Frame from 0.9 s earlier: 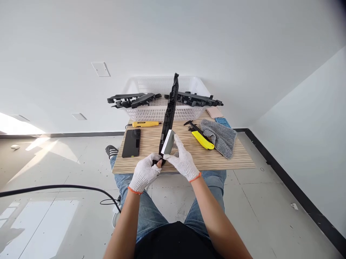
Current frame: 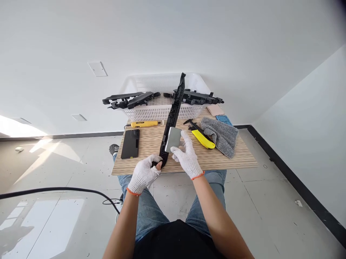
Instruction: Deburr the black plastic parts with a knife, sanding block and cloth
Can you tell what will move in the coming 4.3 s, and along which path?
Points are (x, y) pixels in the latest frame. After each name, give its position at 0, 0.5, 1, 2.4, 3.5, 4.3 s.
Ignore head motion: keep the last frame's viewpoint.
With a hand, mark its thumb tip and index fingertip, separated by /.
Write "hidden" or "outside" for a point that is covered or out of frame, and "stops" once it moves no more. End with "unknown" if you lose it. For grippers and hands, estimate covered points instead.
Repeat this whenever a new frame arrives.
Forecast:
white and grey sanding block: (173, 140) (171, 141) (172, 141) (171, 141) (173, 140) (180, 145)
right hand: (172, 148)/(181, 132) (171, 149)/(179, 132) (171, 149)/(180, 132) (171, 150)/(177, 134) (171, 147)/(173, 145) (176, 145)/(176, 141)

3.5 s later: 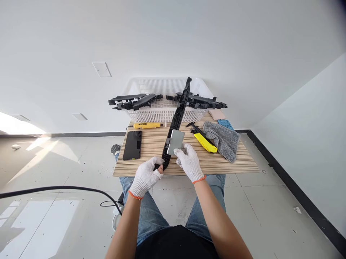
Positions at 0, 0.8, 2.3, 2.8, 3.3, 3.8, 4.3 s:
white and grey sanding block: (176, 142) (183, 148) (180, 145) (176, 147) (178, 145) (179, 145) (177, 148)
right hand: (174, 149)/(176, 148) (179, 148)/(179, 143) (180, 149)/(184, 148) (178, 150)/(181, 149) (180, 149)/(189, 141) (179, 147)/(186, 140) (177, 149)/(182, 148)

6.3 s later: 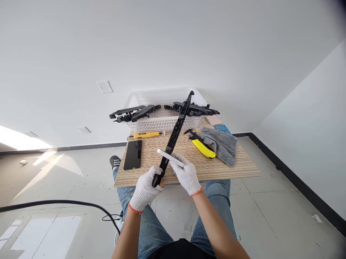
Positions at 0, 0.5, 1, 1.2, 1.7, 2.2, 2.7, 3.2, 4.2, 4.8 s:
long black plastic part: (175, 137) (170, 135) (169, 141) (170, 141) (170, 141) (170, 139) (173, 137) (168, 130) (173, 129) (172, 131)
white and grey sanding block: (170, 158) (171, 157) (170, 156) (170, 155) (170, 157) (169, 157) (173, 154) (176, 158) (169, 171) (172, 172)
left hand: (158, 184)/(160, 176) (159, 182)/(158, 175) (154, 167)/(151, 159) (140, 150)/(128, 143) (142, 150)/(131, 142) (174, 192)/(167, 173) (169, 185)/(166, 174) (170, 174)/(166, 167) (166, 177)/(168, 164) (166, 177)/(168, 164)
right hand: (171, 161)/(169, 157) (171, 162)/(168, 157) (170, 163)/(164, 154) (170, 163)/(165, 155) (171, 164)/(166, 158) (170, 164)/(166, 157) (174, 161)/(170, 157) (182, 159)/(183, 166) (175, 160)/(180, 169) (179, 165)/(183, 171)

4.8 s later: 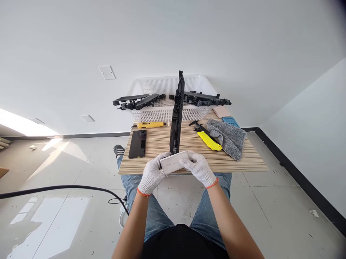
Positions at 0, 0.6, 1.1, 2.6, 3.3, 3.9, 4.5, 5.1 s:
white and grey sanding block: (175, 163) (184, 154) (168, 163) hidden (196, 144) (171, 153) (172, 151) (171, 156)

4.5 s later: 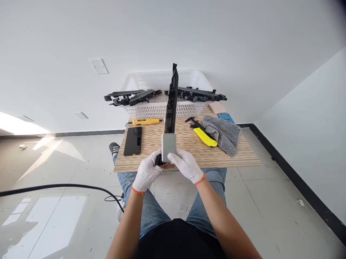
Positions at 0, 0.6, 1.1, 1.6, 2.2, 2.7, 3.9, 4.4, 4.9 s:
white and grey sanding block: (169, 147) (167, 153) (167, 148) (173, 148) (168, 149) (160, 156) (169, 152) (170, 154) (165, 154)
left hand: (162, 164)/(166, 152) (163, 164)/(166, 151) (163, 164)/(164, 153) (161, 164)/(164, 151) (161, 164)/(164, 151) (162, 163)/(163, 159) (162, 164)/(165, 155) (162, 165)/(164, 152) (161, 164)/(164, 157)
right hand: (167, 155)/(169, 161) (169, 156)/(173, 166) (168, 156)/(174, 161) (171, 156)/(178, 164) (171, 153)/(175, 161) (166, 156)/(172, 166) (169, 159)/(177, 167) (170, 159)/(181, 167) (166, 157)/(176, 165)

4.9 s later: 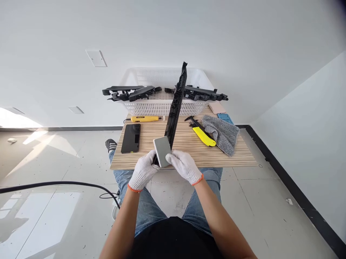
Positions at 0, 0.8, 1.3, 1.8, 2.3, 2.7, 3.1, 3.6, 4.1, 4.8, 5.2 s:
white and grey sanding block: (163, 152) (167, 150) (166, 153) (166, 154) (181, 149) (177, 153) (180, 147) (176, 154) (175, 156) (182, 144) (188, 143)
right hand: (165, 155)/(174, 164) (168, 154)/(178, 163) (168, 155)/(179, 164) (168, 157)/(179, 165) (184, 148)/(182, 139) (180, 149)/(180, 148) (180, 149)/(179, 147) (178, 152)/(178, 151) (178, 152)/(177, 151) (183, 147)/(182, 142) (183, 147)/(184, 148)

